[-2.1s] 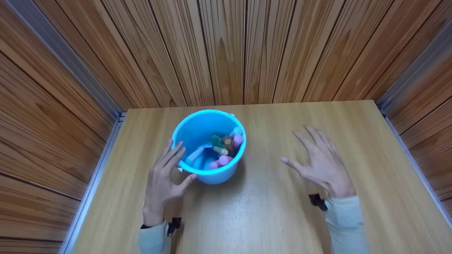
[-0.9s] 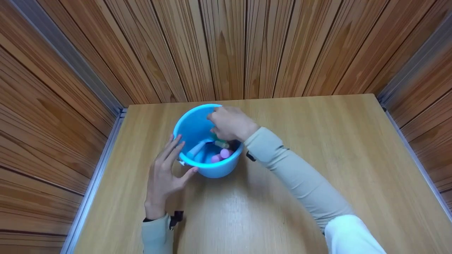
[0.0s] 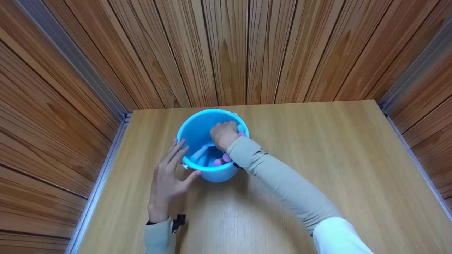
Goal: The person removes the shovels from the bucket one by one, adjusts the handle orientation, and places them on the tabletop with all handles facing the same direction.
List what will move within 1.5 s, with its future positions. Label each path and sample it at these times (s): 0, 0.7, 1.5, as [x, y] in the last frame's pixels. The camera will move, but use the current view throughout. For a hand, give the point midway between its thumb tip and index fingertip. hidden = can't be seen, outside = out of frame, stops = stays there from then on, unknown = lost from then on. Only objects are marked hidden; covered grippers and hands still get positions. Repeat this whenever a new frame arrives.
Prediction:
green shovel with wooden handle: hidden [211, 133] [220, 124]
right hand: [223, 144] [222, 138] [231, 132]

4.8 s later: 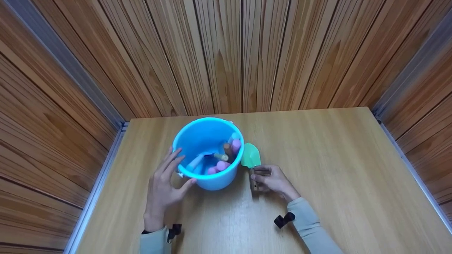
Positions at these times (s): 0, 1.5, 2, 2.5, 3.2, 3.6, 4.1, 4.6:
right hand: [256, 173] [256, 178] [258, 180] [260, 166] [233, 134] [226, 142] stops

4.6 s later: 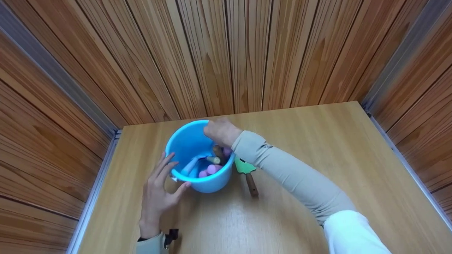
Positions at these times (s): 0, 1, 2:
light blue shovel with rounded blade: hidden [215, 141] [219, 127]
right hand: [218, 145] [225, 135] [238, 130]

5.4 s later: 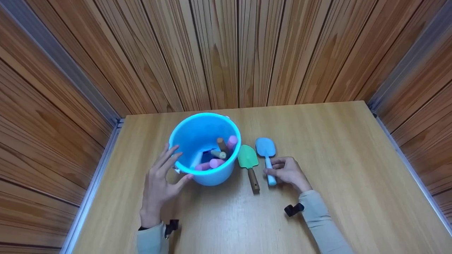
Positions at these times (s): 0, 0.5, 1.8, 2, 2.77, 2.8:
right hand: [270, 167] [269, 170] [269, 169] [271, 164] [234, 122] [231, 122]

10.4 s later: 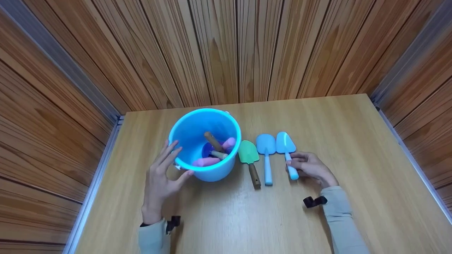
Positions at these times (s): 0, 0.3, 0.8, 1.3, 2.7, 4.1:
right hand: [291, 159] [291, 160] [293, 163] [292, 161] [210, 155] [210, 150]

